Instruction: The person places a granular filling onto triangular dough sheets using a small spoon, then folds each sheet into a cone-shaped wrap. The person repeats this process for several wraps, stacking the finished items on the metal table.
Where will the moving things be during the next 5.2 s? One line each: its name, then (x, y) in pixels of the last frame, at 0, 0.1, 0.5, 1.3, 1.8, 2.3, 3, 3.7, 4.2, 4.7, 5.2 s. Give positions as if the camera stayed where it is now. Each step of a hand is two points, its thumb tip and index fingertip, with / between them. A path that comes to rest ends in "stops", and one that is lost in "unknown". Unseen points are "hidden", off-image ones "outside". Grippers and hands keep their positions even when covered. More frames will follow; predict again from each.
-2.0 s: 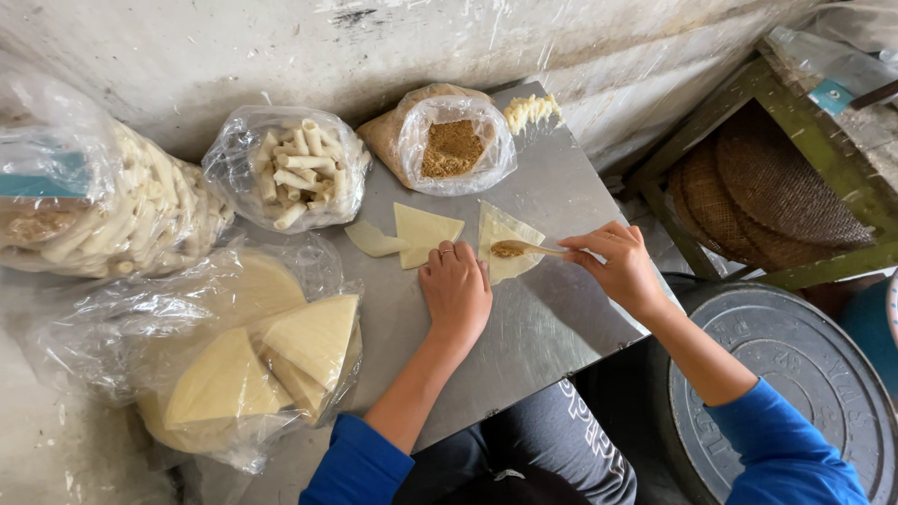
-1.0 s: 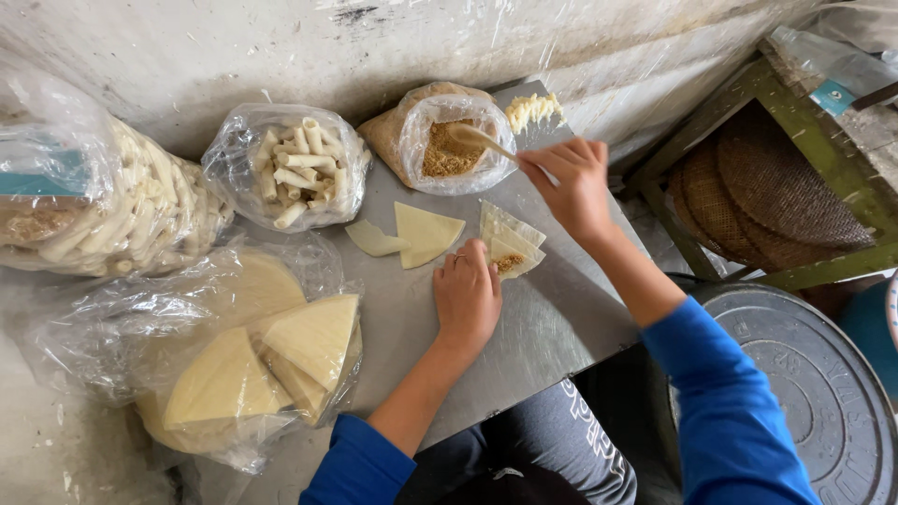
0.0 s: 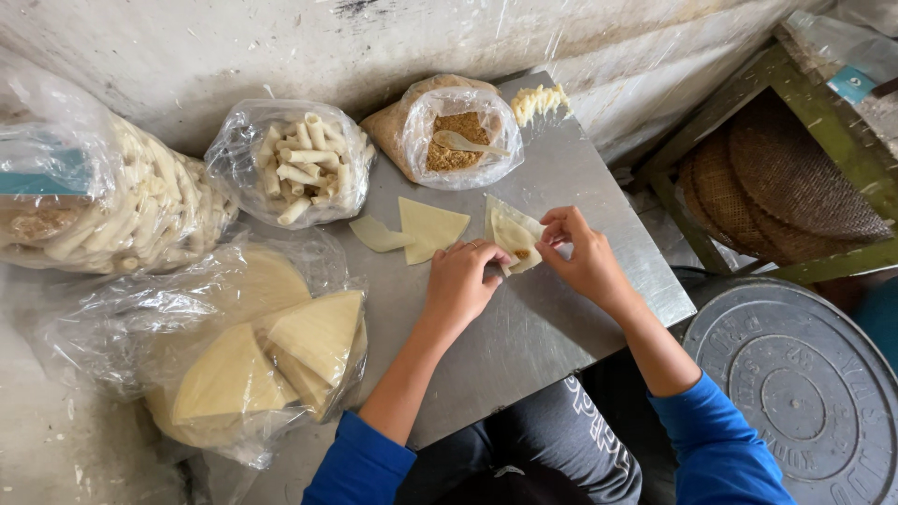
triangular dough sheet: (515, 243) (511, 241) (508, 236) (505, 236) (507, 235) (508, 242) (506, 245) (477, 199) hidden hidden hidden
left hand: (499, 277)/(504, 261) (502, 276)/(504, 264) (502, 253)/(495, 251) (504, 251)/(491, 250) (500, 249)/(486, 251) (502, 251)/(494, 248) (496, 251)/(477, 226) (492, 251)/(481, 246) (489, 245)/(480, 235) stops
right hand: (537, 243)/(545, 219) (531, 247)/(535, 219) (524, 268)/(520, 224) (521, 248)/(520, 240) (519, 240)/(522, 233) (521, 249)/(519, 237) (545, 268)/(512, 236) (489, 204)/(488, 176) (416, 126)/(412, 111) (491, 157)/(499, 148) (493, 148)/(495, 143)

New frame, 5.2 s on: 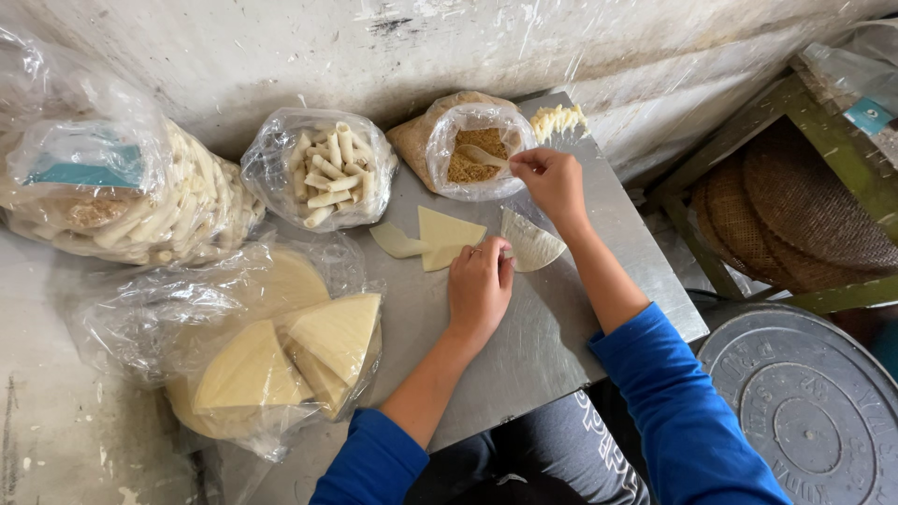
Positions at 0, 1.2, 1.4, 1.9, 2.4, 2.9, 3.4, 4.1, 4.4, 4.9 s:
small plastic spoon: (485, 157) (537, 201) (550, 239) (547, 245) (534, 179) (479, 157) stops
left hand: (512, 260)/(504, 249) (511, 264)/(499, 246) (509, 265)/(501, 244) (506, 266)/(500, 244) (506, 269)/(502, 241) (508, 269)/(501, 237) (519, 278)/(511, 242) (511, 265)/(510, 255) stops
right hand: (516, 165)/(518, 159) (584, 205)/(575, 201) (594, 242)/(587, 235) (589, 249)/(586, 241) (574, 192)/(575, 181) (552, 242)/(563, 229) (535, 249)/(542, 223) (528, 254)/(516, 221) (513, 246)/(510, 215) (529, 259)/(532, 243)

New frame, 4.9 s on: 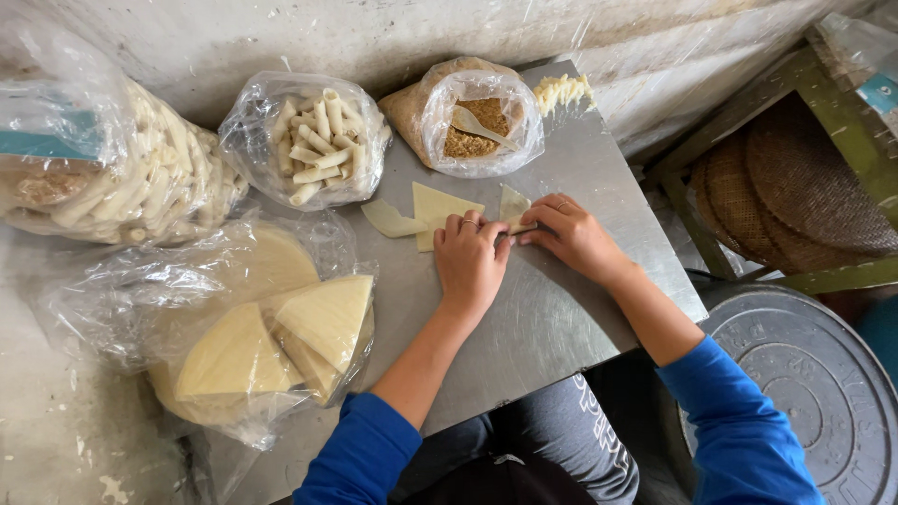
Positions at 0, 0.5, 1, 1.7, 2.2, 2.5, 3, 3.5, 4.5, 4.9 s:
triangular dough sheet: (515, 217) (511, 215) (508, 212) (497, 198) (504, 188) (383, 114) hidden hidden hidden hidden
triangular dough sheet: (438, 212) (438, 212) (438, 212) (438, 212) (438, 212) (438, 212) (432, 218) (491, 197) (498, 221) (491, 212)
triangular dough sheet: hidden hidden hidden hidden hidden hidden hidden (493, 200) (495, 224) (487, 213)
triangular dough sheet: hidden hidden hidden hidden hidden hidden hidden (493, 200) (494, 225) (486, 215)
left hand: (508, 242)/(503, 230) (504, 235)/(501, 230) (497, 235)/(502, 221) (483, 226)/(478, 196) (479, 221)/(466, 191) (527, 246)/(523, 228) (569, 315)/(527, 302) (479, 225)/(474, 224) (484, 211)/(498, 207) (476, 209)/(493, 206)
right hand: (527, 239)/(530, 222) (518, 217)/(529, 199) (517, 220)/(514, 211) (532, 204)/(504, 177) (513, 194)/(504, 174) (404, 123)/(412, 112) (454, 248)/(450, 231) (508, 185)/(505, 180) (507, 211)/(507, 209) (498, 232)/(500, 215)

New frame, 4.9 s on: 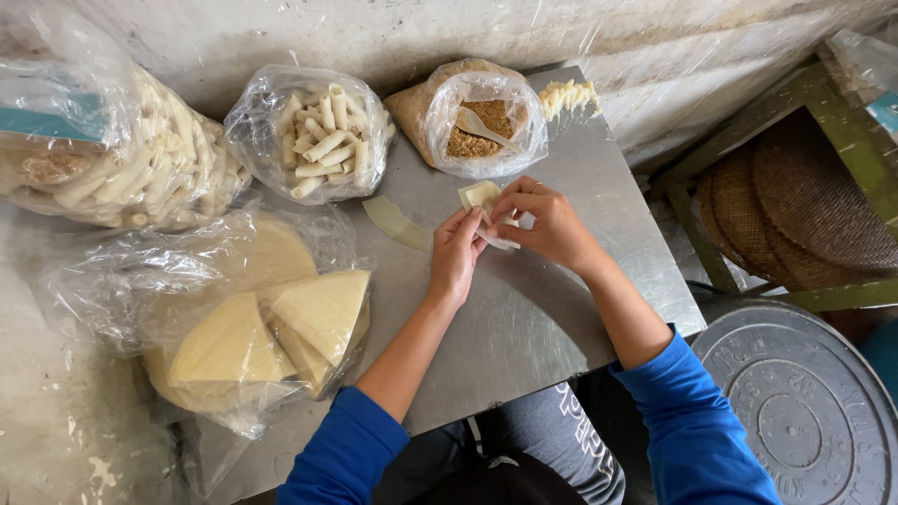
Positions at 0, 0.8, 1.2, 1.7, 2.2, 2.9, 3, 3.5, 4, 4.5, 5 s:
triangular dough sheet: (488, 212) (495, 210) (562, 174) (522, 218) (529, 236) (542, 218) stops
triangular dough sheet: (485, 213) (489, 213) (436, 200) (450, 203) (462, 204) (549, 167) (524, 214) (529, 246) (536, 226) stops
triangular dough sheet: (484, 215) (486, 214) (432, 203) (445, 206) (457, 207) (455, 206) (451, 205) (475, 212) (533, 230) (532, 260) (541, 267)
left hand: (475, 209)/(492, 206) (474, 209)/(492, 205) (414, 208)/(426, 194) (425, 206)/(440, 193) (437, 204)/(455, 198) (441, 202)/(452, 209) (444, 201)/(450, 200) (469, 207)/(470, 197) (529, 245)/(521, 231) (469, 205)/(465, 201) (526, 261)/(515, 249)
right hand: (495, 232)/(498, 216) (509, 209)/(509, 207) (568, 176)/(559, 156) (539, 256)/(521, 238) (544, 257)/(531, 238) (559, 189)/(552, 173) (548, 231)/(529, 214) (547, 271)/(534, 234) (556, 214)/(553, 207) (540, 248)/(547, 223) (591, 182)/(602, 165)

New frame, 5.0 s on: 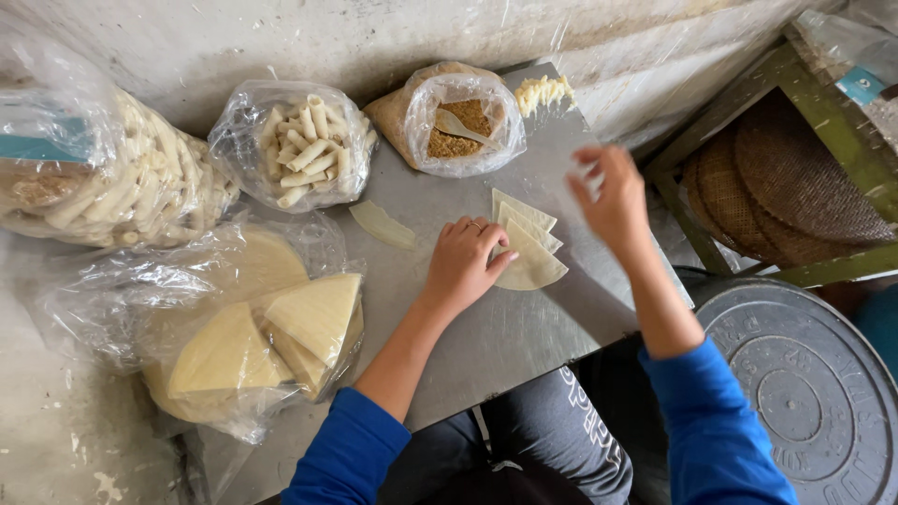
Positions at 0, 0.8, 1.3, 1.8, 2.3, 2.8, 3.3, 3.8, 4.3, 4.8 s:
left hand: (512, 254)/(499, 244) (512, 249)/(491, 243) (511, 245)/(487, 228) (510, 251)/(487, 230) (509, 251)/(485, 230) (510, 251)/(485, 231) (509, 252)/(485, 232) (509, 252)/(483, 230) stops
right hand: (570, 173)/(579, 156) (581, 118)/(552, 94) (563, 174)/(533, 174) (569, 237)/(533, 227) (509, 228)/(526, 205) (512, 227)/(528, 203) (518, 224)/(536, 198) (519, 224)/(534, 190) (501, 199)/(517, 165) (518, 198)/(524, 159)

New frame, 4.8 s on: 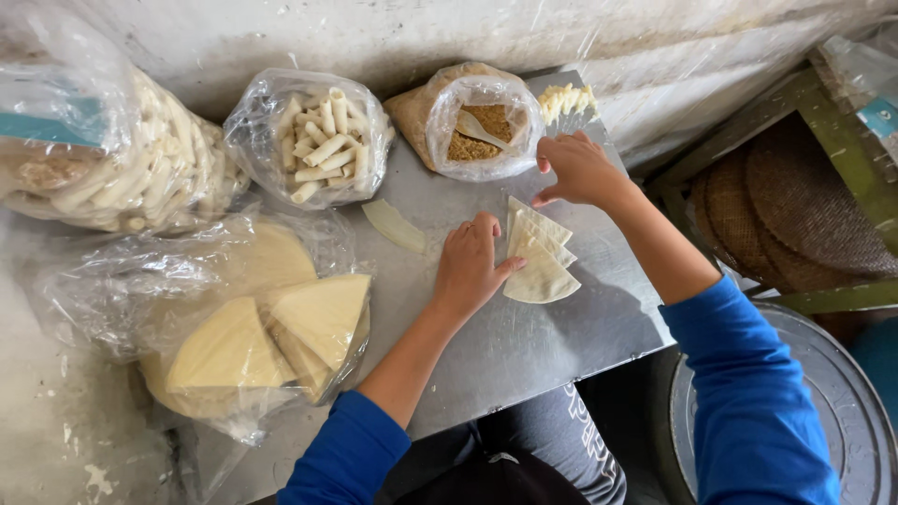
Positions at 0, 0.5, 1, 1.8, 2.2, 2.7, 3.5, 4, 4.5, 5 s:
right hand: (535, 208)/(545, 168) (519, 204)/(535, 170) (517, 209)/(537, 177) (542, 244)/(560, 216) (537, 218)/(557, 194) (546, 253)/(558, 214) (528, 256)/(540, 218) (522, 227)/(540, 196) (535, 229)/(557, 198) (542, 216)/(552, 164)

